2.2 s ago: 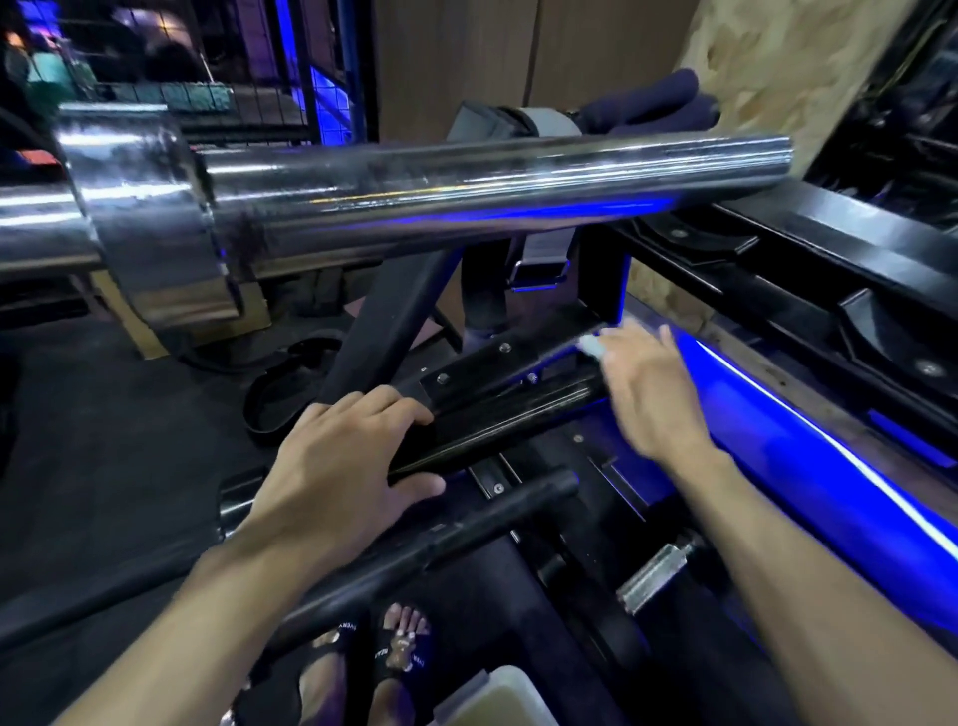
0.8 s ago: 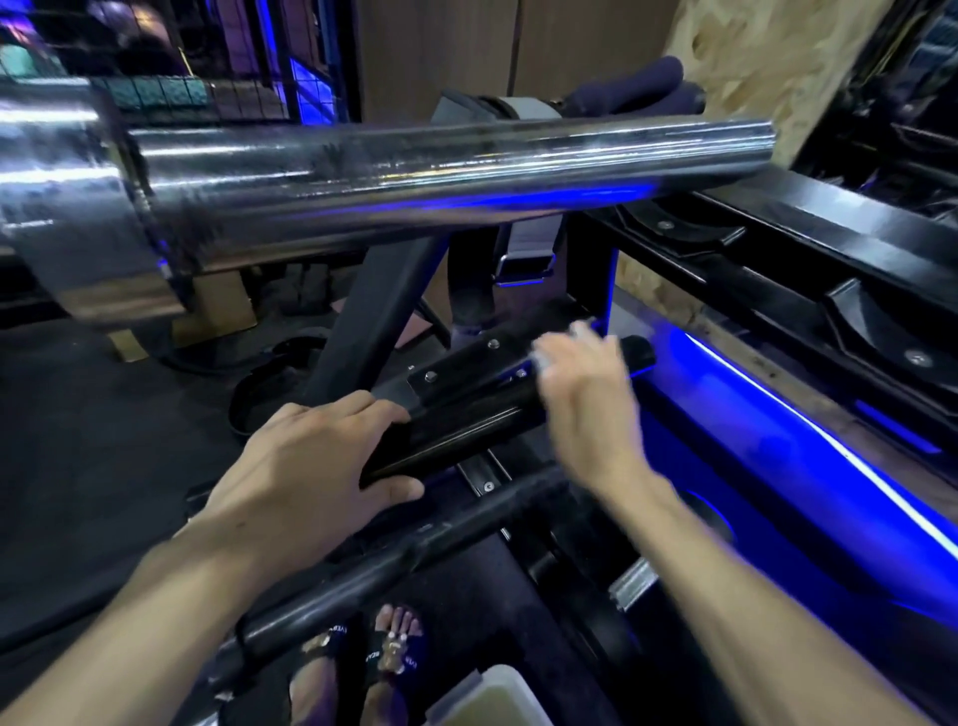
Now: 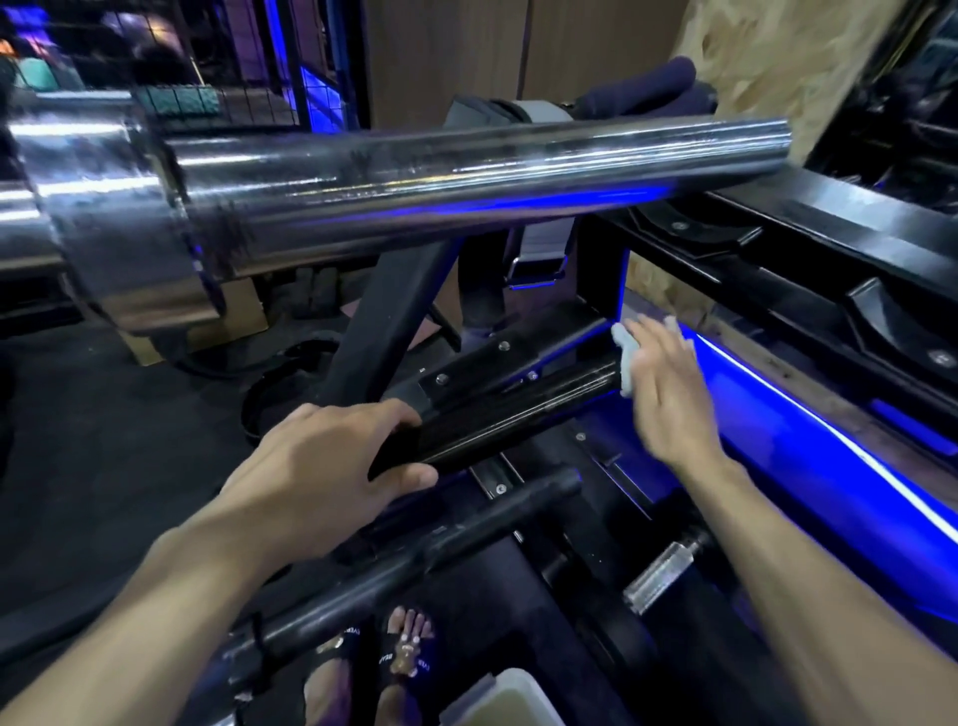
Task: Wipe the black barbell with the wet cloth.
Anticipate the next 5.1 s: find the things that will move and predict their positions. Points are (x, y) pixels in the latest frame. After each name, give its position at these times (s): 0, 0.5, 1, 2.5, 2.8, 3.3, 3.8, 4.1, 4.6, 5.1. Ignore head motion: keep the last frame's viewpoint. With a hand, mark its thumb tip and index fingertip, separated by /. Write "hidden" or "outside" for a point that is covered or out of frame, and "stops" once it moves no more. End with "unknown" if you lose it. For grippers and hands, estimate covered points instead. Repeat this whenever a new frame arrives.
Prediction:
light blue-grey wet cloth: (626, 353) (616, 349) (585, 366) (483, 416) (621, 351) (606, 356) (613, 350) (495, 388) (542, 383) (392, 449)
left hand: (436, 471)/(422, 420) (431, 453)/(424, 430) (438, 484)/(430, 409) (430, 478)/(408, 427) (427, 456)/(414, 429) (422, 492)/(404, 429) (425, 495)/(404, 431) (417, 492)/(403, 433) (387, 444)/(379, 442) (326, 504)/(316, 444)
right hand: (634, 359)/(623, 341) (631, 360)/(624, 335) (603, 381)/(590, 348) (501, 418)/(484, 371) (636, 349)/(631, 327) (614, 353)/(622, 319) (623, 366)/(610, 346) (517, 411)/(492, 388) (558, 405)/(541, 361) (411, 479)/(402, 413)

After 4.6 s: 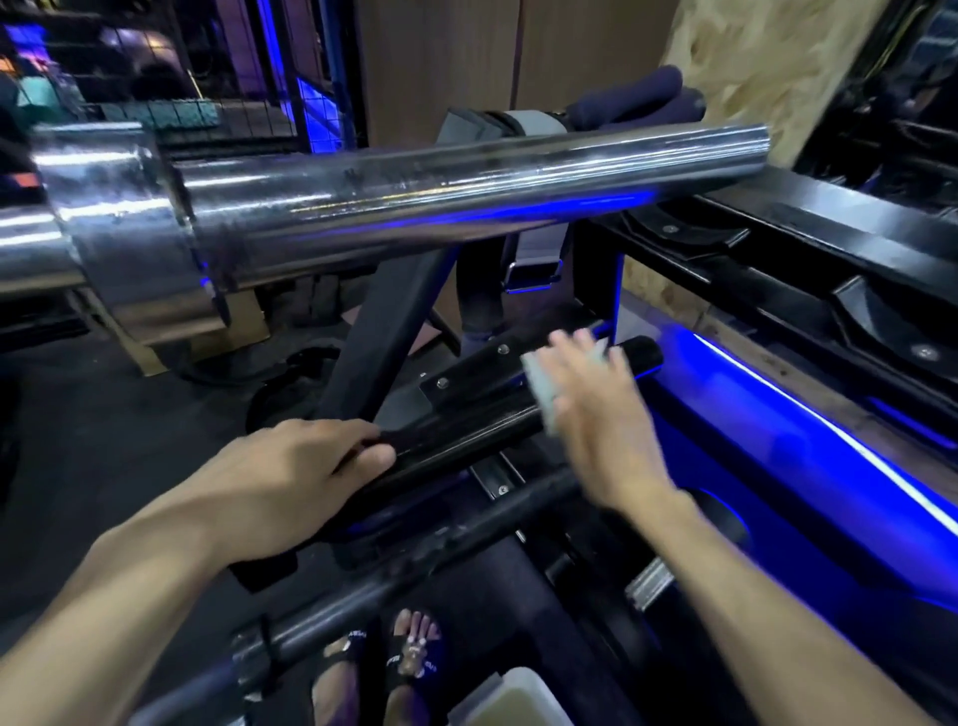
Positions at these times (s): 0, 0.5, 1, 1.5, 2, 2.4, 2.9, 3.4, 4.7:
light blue-grey wet cloth: (542, 383) (397, 450) (396, 500) hidden hidden hidden hidden outside (505, 697)
left hand: (392, 445)/(384, 443) (335, 502)/(324, 446) (123, 673)/(177, 584) unknown
right hand: (558, 405)/(540, 362) (416, 479)/(406, 414) (397, 503)/(390, 474) unknown

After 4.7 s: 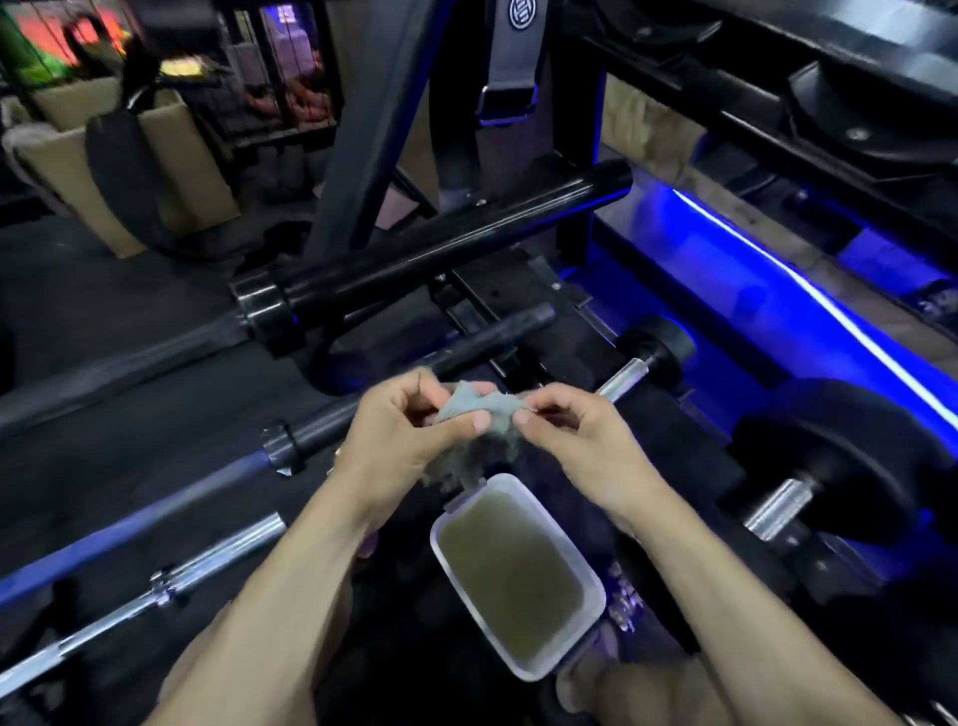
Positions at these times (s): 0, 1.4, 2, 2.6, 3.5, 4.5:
light blue-grey wet cloth: (479, 424) (544, 344) (500, 325) (530, 294) (527, 303) (482, 333)
left hand: (487, 426)/(444, 423) (484, 336)/(496, 327) (440, 347)/(453, 331) (444, 344)/(455, 327) (422, 345)/(435, 336) (281, 389)/(312, 365)
right hand: (516, 418)/(515, 420) (547, 345)/(553, 339) (501, 320)/(491, 323) (530, 299)/(525, 305) (531, 323)/(528, 302) (451, 357)/(450, 359)

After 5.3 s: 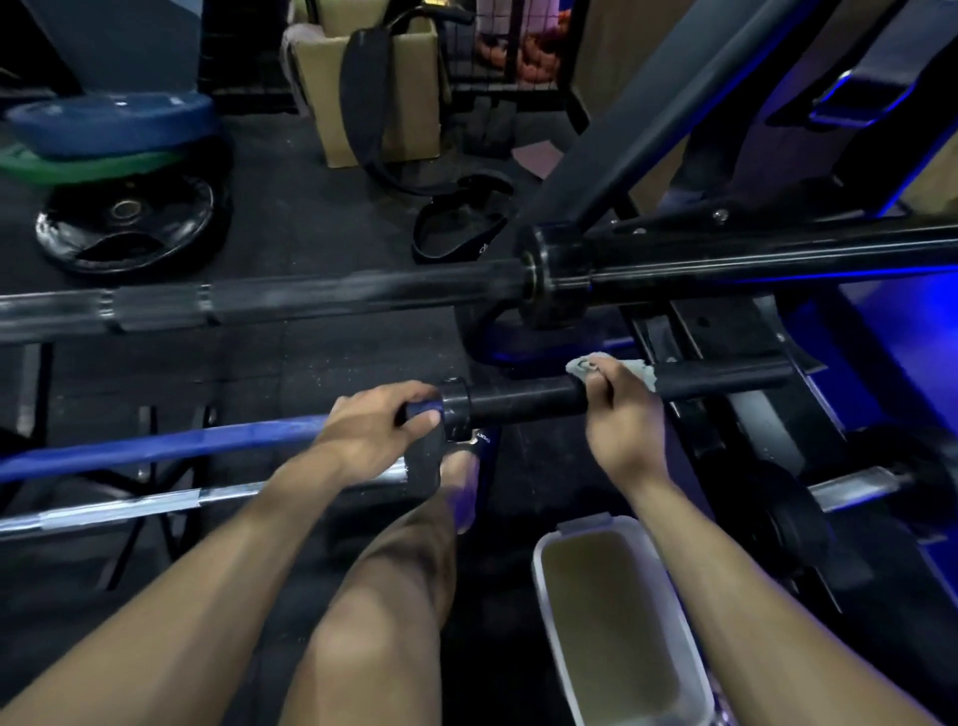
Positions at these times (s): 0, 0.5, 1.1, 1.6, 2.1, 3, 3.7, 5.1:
light blue-grey wet cloth: (614, 371) (469, 398) (455, 382) (464, 408) (461, 402) (468, 391) (463, 379) (438, 384)
left hand: (434, 410)/(435, 394) (438, 395)/(439, 389) (441, 397)/(442, 388) (440, 397)/(439, 386) (441, 401)/(440, 384) (441, 393)/(439, 379) (435, 393)/(440, 390) (456, 407)/(442, 417)
right hand: (596, 372)/(577, 370) (474, 385)/(464, 396) (441, 357)/(453, 380) (435, 415)/(454, 372) (441, 394)/(451, 369) (449, 399)/(458, 380) (438, 361)/(448, 387) (427, 386)/(437, 387)

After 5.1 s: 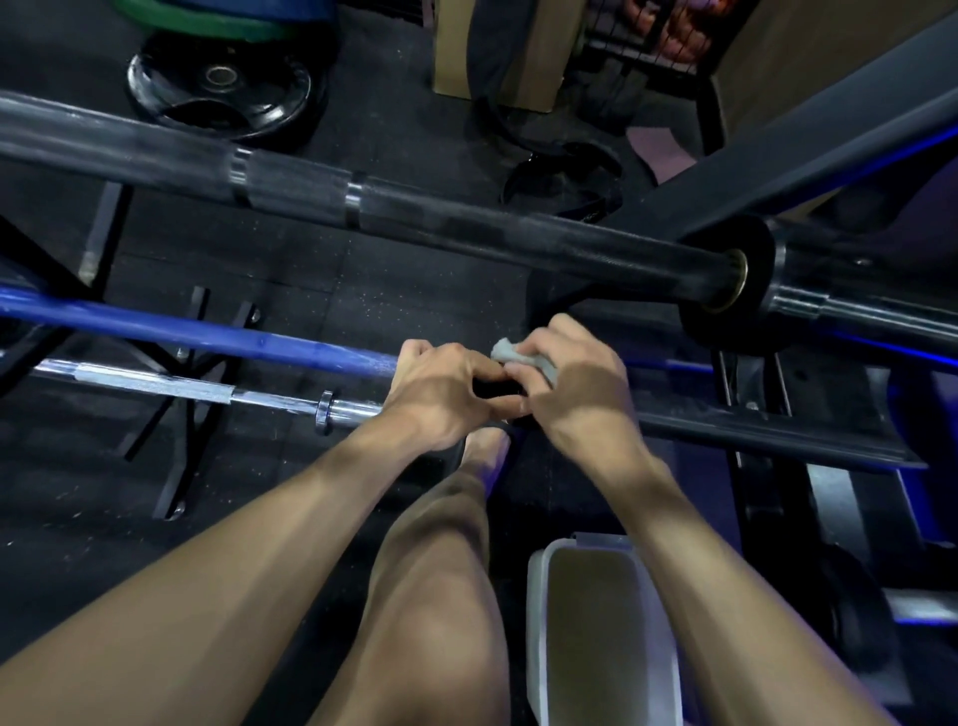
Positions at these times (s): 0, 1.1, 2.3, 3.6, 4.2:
light blue-grey wet cloth: (524, 361) (590, 355) (527, 356) (504, 343) (547, 361)
left hand: (539, 393)/(516, 397) (544, 408)/(521, 359) (547, 393)/(507, 378) (539, 404)/(511, 384) (546, 383)/(508, 376)
right hand: (511, 359)/(521, 363) (597, 337)/(589, 336) (528, 363)/(523, 358) (518, 347)/(527, 354) (559, 380)/(551, 354)

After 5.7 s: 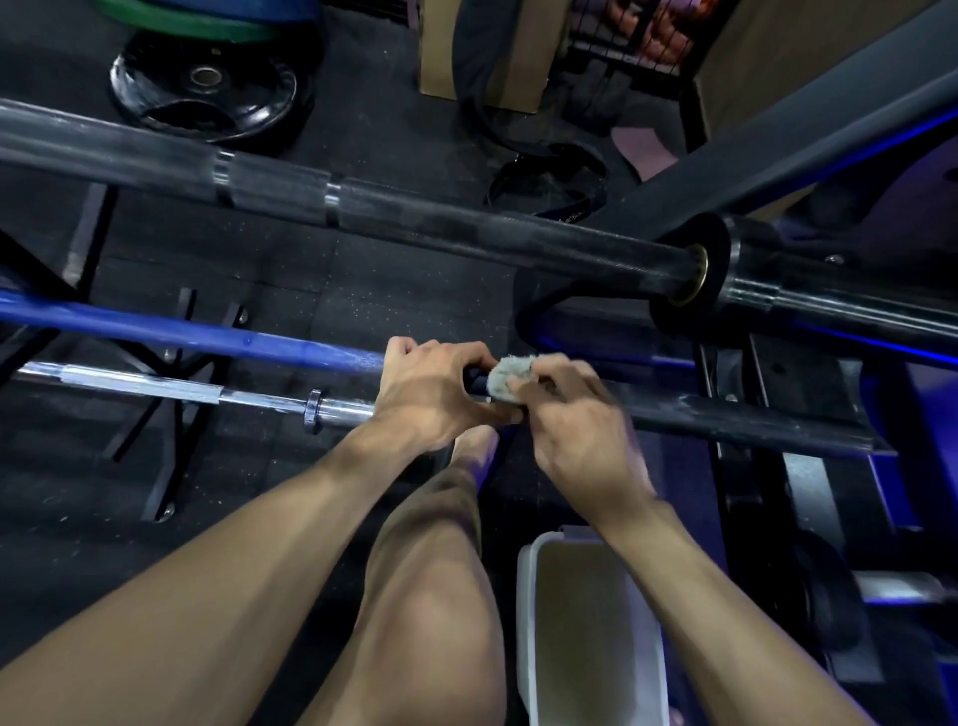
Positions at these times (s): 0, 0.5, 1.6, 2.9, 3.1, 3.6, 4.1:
light blue-grey wet cloth: (510, 377) (521, 343) (528, 341) (552, 329) (523, 351) (546, 355) (514, 341)
right hand: (530, 410)/(518, 383) (538, 387)/(519, 351) (533, 367)/(512, 344) (550, 318)/(535, 306) (545, 390)/(511, 362) (557, 367)/(532, 344) (538, 390)/(504, 360)

